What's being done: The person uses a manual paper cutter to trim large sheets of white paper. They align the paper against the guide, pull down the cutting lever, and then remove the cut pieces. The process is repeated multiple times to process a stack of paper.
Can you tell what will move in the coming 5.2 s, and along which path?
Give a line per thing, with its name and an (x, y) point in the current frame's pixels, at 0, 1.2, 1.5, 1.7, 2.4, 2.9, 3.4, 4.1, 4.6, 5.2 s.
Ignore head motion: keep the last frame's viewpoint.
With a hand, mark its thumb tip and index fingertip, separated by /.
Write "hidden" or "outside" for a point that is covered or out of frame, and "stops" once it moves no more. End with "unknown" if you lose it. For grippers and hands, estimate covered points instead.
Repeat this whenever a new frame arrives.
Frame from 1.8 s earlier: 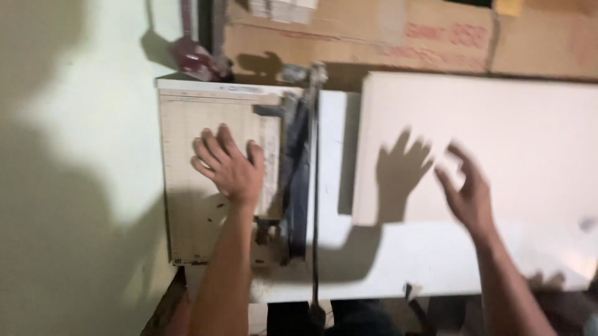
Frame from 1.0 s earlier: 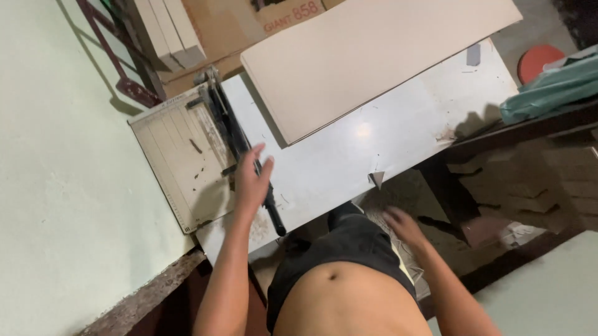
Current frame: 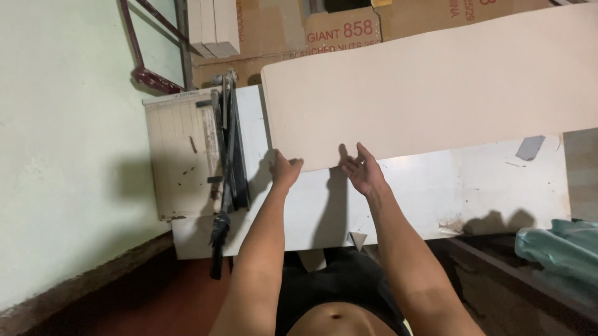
large cream paper sheet: (435, 93) (379, 98) (370, 117) (371, 131) (371, 131) (371, 131) (390, 148) (349, 149) (305, 137) (306, 142)
left hand: (302, 160)/(276, 150) (279, 169)/(272, 158) (176, 214)/(172, 204) (179, 236)/(180, 230) (162, 211)/(168, 217) (160, 234)/(161, 231) (161, 257)/(165, 247) (186, 222)/(190, 210) (228, 176)/(217, 141) (230, 177)/(221, 138)
right hand: (357, 141)/(362, 155) (351, 158)/(358, 168) (346, 187)/(355, 194) (305, 199)/(317, 199) (240, 210)/(245, 199) (328, 189)/(343, 198) (317, 197)/(323, 202) (262, 199)/(275, 201) (257, 184)/(257, 189) (199, 209)/(226, 196)

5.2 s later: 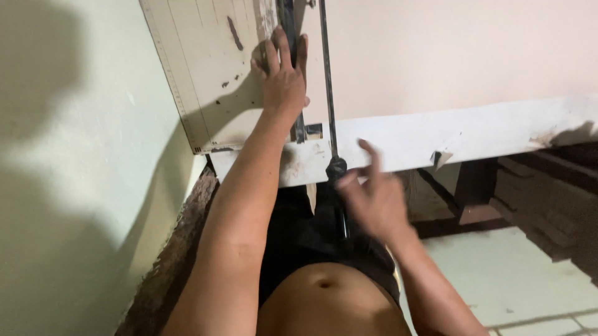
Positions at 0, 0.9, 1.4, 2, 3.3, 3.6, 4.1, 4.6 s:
paper cutter lever with black handle: (331, 112) (331, 112) (331, 112) (322, 94) (331, 113) stops
large cream paper sheet: (458, 47) (484, 38) (472, 44) (471, 45) (492, 46) (491, 52) (489, 64) (476, 54)
narrow cream paper strip: hidden (292, 61) (230, 48) stops
left hand: (307, 100)/(302, 33) (279, 110)/(277, 119) (312, 111)/(304, 48) (302, 107)/(301, 46) (273, 109)/(273, 87) (304, 94)/(302, 61) (293, 94)/(290, 62) (306, 93)/(297, 58)
right hand: (345, 176)/(360, 145) (408, 104)/(413, 117) (377, 110)/(370, 122) (320, 180)/(335, 149) (415, 119)/(417, 128) (416, 125)/(419, 136) (411, 140)/(415, 148) (387, 139)/(384, 148)

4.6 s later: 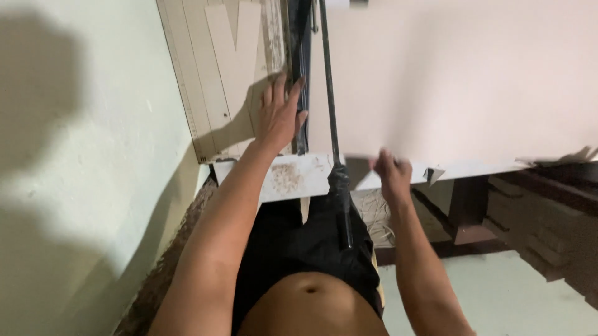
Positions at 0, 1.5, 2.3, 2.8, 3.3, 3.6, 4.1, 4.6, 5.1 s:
large cream paper sheet: (458, 79) (475, 61) (462, 74) (475, 68) (479, 68) (464, 72) (467, 73) (477, 65) (480, 78)
narrow cream paper strip: hidden (305, 88) (248, 74) (248, 74) (248, 74) (248, 74) (248, 74) (248, 74) hidden
narrow cream paper strip: hidden hidden hidden (314, 65) (265, 75) (250, 70) (250, 70) (250, 70) hidden
narrow cream paper strip: hidden hidden hidden hidden hidden hidden hidden (316, 67) (246, 73)
left hand: (309, 110)/(301, 79) (303, 143)/(301, 152) (302, 127)/(305, 69) (301, 124)/(307, 70) (280, 142)/(279, 146) (311, 105)/(299, 82) (303, 131)/(306, 68) (313, 124)/(313, 82) (276, 130)/(274, 125)
right hand: (383, 155)/(379, 162) (400, 132)/(405, 137) (368, 143)/(363, 153) (320, 192)/(336, 161) (398, 133)/(397, 141) (370, 137)/(370, 143) (315, 207)/(349, 158) (324, 207)/(350, 167) (395, 146)/(396, 155)

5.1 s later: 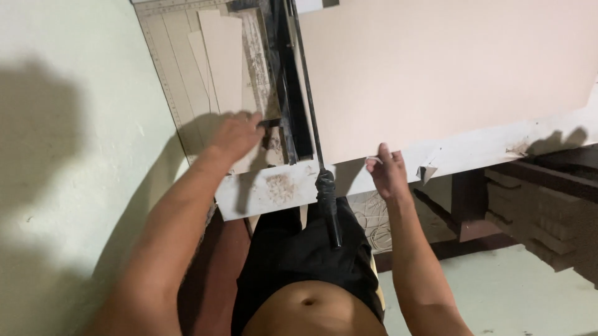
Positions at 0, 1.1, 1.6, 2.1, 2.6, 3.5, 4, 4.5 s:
large cream paper sheet: (453, 70) (438, 65) (447, 72) (423, 68) (436, 56) (417, 68) (409, 65) (423, 64)
narrow cream paper strip: hidden (294, 77) (234, 84) (232, 79) (232, 79) hidden hidden hidden
left hand: (263, 137)/(261, 133) (299, 125)/(298, 87) (265, 136)/(260, 133) (281, 130)/(286, 74) (291, 132)/(288, 77) (295, 128)/(289, 81) (284, 126)/(287, 71) (301, 133)/(305, 119)
right hand: (381, 143)/(384, 151) (315, 213)/(340, 172) (380, 140)/(382, 145) (343, 144)/(342, 156) (312, 195)/(326, 164) (361, 136)/(362, 139) (305, 201)/(328, 160) (328, 190)/(338, 162)

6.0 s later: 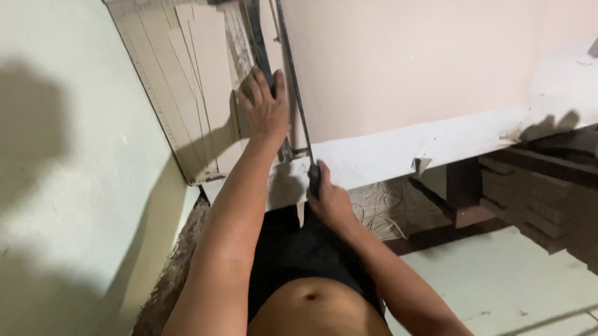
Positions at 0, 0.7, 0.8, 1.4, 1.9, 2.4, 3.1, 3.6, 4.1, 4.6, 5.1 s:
large cream paper sheet: (416, 56) (417, 66) (399, 63) (395, 55) (406, 53) (406, 53) (473, 56) (502, 22) outside (486, 30) (394, 68)
narrow cream paper strip: (281, 65) (216, 80) (212, 77) (212, 77) (212, 77) hidden hidden hidden hidden hidden hidden
narrow cream paper strip: hidden hidden hidden hidden (285, 68) (218, 86) hidden hidden hidden hidden hidden
bunch of cream paper strips: hidden hidden hidden hidden hidden (203, 94) (218, 78) (210, 79) (209, 84) (208, 87) (209, 90)
left hand: (290, 125)/(278, 69) (241, 128)/(248, 118) (259, 118)/(260, 99) (281, 123)/(277, 65) (289, 111)/(302, 78) (245, 147)/(248, 141) (227, 88)/(200, 82) (232, 117)/(196, 118) (241, 138)/(200, 137) (233, 154)/(205, 153) (239, 161)/(209, 144)
right hand: (308, 190)/(321, 158) (367, 138)/(372, 142) (357, 140)/(361, 142) (306, 198)/(330, 151) (320, 213)/(336, 164) (377, 173)/(377, 160) (565, 133)/(557, 111) unknown

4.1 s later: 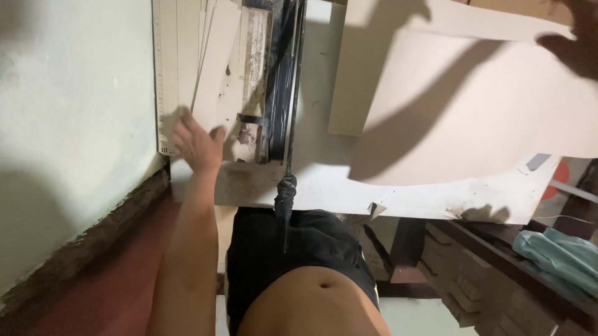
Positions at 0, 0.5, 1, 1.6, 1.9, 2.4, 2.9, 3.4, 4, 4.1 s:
paper cutter lever with black handle: (292, 121) (292, 121) (292, 121) (292, 121) (292, 121) (288, 118) (290, 133) stops
large cream paper sheet: (486, 103) (452, 118) (375, 119) (375, 114) (376, 117) (374, 112) (383, 105) (389, 112) (368, 109) (368, 113)
narrow cream paper strip: hidden hidden hidden hidden hidden (285, 91) (263, 97) (213, 64) stops
left hand: (224, 128)/(185, 112) (210, 140)/(184, 130) (213, 147)/(191, 121) (277, 136)/(284, 85) (275, 133)/(280, 80) (272, 130)/(278, 79) (269, 154)/(263, 155) (218, 116)/(222, 113) (273, 137)/(280, 85) (271, 137)/(280, 83)
right hand: (525, 29)/outside (401, 168)/(410, 180) (322, 170)/(324, 174) (320, 152)/(312, 159) (311, 157)/(306, 168) (273, 195)/(289, 171) (294, 148)/(289, 143) (350, 157)/(349, 165) (328, 155)/(320, 166) (316, 156)/(311, 171)

